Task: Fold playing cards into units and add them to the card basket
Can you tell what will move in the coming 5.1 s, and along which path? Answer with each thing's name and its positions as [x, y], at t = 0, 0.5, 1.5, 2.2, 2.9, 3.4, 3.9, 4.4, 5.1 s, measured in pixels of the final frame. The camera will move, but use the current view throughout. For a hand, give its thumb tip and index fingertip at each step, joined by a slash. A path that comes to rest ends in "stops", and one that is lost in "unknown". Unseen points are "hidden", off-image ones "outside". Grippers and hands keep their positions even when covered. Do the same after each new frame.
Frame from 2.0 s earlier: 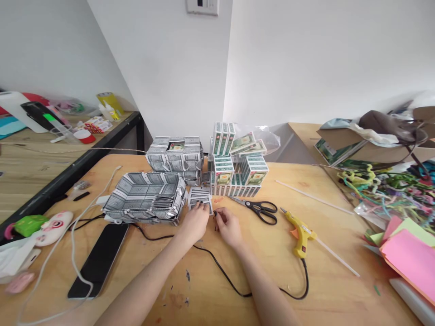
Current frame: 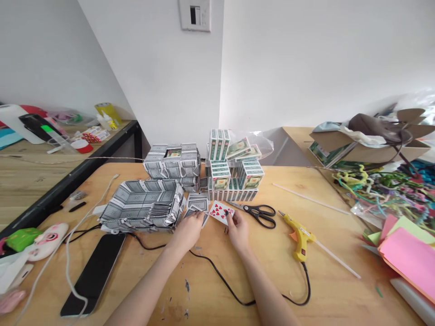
red hearts number playing card: [222, 213] [223, 220] [224, 216] [208, 217] [208, 219] [211, 217] [229, 217] stops
jack face playing card: [197, 216] [212, 223] [217, 216] [218, 216] stops
left hand: [197, 224]/[206, 216] [211, 213]/[212, 211] [211, 213]/[209, 217] [211, 214]/[211, 216] [211, 213]/[210, 217] [210, 217]/[213, 214] [216, 219]/[217, 216] [217, 218]/[216, 217] [218, 217]/[213, 218]
right hand: [228, 213]/[230, 222] [224, 215]/[222, 220] [223, 215]/[221, 214] [223, 215]/[219, 212] [222, 216]/[220, 214] [224, 215]/[222, 213] stops

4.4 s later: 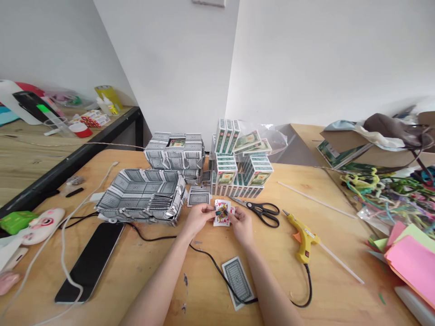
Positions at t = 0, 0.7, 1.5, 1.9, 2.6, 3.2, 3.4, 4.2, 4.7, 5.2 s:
red hearts number playing card: [232, 213] [232, 211] [231, 214] [232, 213] [236, 209] [239, 209] [238, 210] [235, 234] [231, 232] [227, 234]
jack face playing card: [222, 213] [222, 213] [221, 215] [222, 215] [225, 209] [228, 207] [228, 208] [230, 222] [229, 219] [227, 222]
left hand: [219, 213]/[218, 212] [220, 212]/[214, 213] [217, 213]/[216, 212] [218, 210]/[214, 214] [218, 210]/[218, 214] [222, 213]/[222, 219] [222, 213]/[222, 221] [223, 219]/[220, 229] stops

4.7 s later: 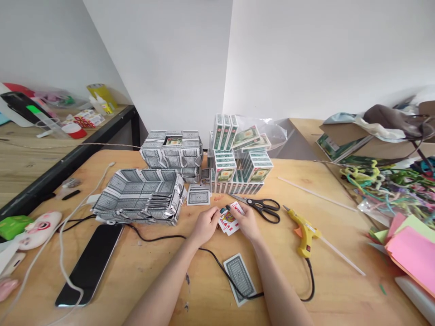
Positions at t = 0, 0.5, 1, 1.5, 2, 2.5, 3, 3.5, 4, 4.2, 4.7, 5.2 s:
red hearts number playing card: [232, 229] [228, 232] [224, 234] [233, 217] [232, 217] [233, 216] [229, 208] stops
jack face playing card: [230, 216] [227, 219] [224, 220] [225, 209] [224, 211] [224, 212] [219, 206] stops
left hand: [222, 213]/[222, 221] [224, 215]/[222, 223] [221, 212]/[219, 218] [216, 208]/[219, 210] [217, 211]/[221, 209] [219, 210]/[221, 210] [214, 206]/[213, 209] [212, 206]/[212, 208] [213, 206]/[213, 206] [213, 207]/[212, 206] [212, 212]/[211, 209] [210, 211]/[210, 212]

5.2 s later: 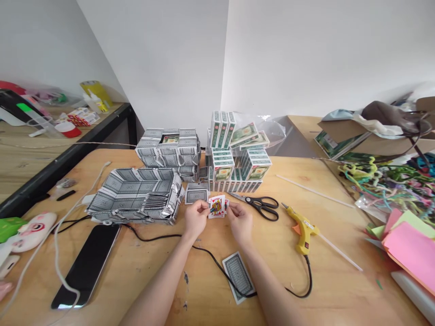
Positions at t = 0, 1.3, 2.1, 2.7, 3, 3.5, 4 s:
jack face playing card: [217, 206] [226, 208] [230, 209] [220, 206] [221, 206] [223, 206] [223, 208]
left hand: [209, 210]/[209, 211] [217, 217]/[220, 221] [220, 220]/[225, 224] [213, 213]/[214, 214] [215, 213]/[215, 214] [218, 214]/[218, 212] [218, 214]/[215, 212]
right hand: [227, 207]/[225, 204] [233, 207]/[228, 202] [236, 207]/[231, 205] [230, 209]/[227, 201] [230, 208]/[226, 203] [231, 207]/[228, 204] [230, 205]/[222, 205]

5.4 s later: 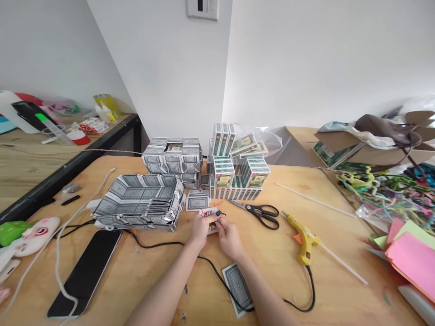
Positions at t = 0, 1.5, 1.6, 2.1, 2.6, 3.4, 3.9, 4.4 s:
left hand: [221, 214]/[220, 214] [211, 210]/[215, 200] [211, 210]/[215, 201] [213, 211]/[217, 207] [212, 212]/[217, 209] [215, 212]/[217, 214] [217, 214]/[217, 211] [213, 213]/[215, 214]
right hand: [215, 223]/[214, 231] [224, 213]/[222, 203] [225, 213]/[222, 204] [225, 213]/[224, 210] [226, 214]/[223, 211] [225, 213]/[222, 216] [221, 215]/[221, 218] [219, 217]/[220, 222]

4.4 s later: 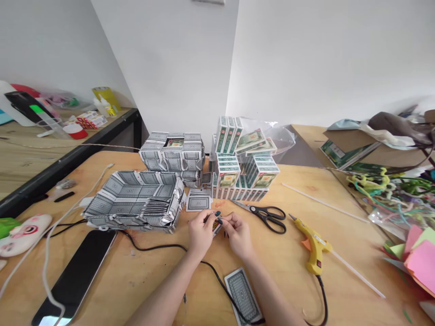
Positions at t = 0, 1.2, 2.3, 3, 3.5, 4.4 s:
jack face playing card: [217, 225] [220, 214] [215, 220] [216, 215] [219, 220] [221, 227]
left hand: [216, 214]/[217, 215] [219, 214]/[215, 206] [213, 210]/[214, 206] [210, 211]/[213, 212] [213, 217]/[219, 216] [214, 218]/[218, 220]
right hand: [222, 220]/[223, 225] [231, 213]/[230, 217] [221, 220]/[220, 219] [222, 219]/[222, 208] [227, 215]/[226, 212] [226, 218]/[227, 219]

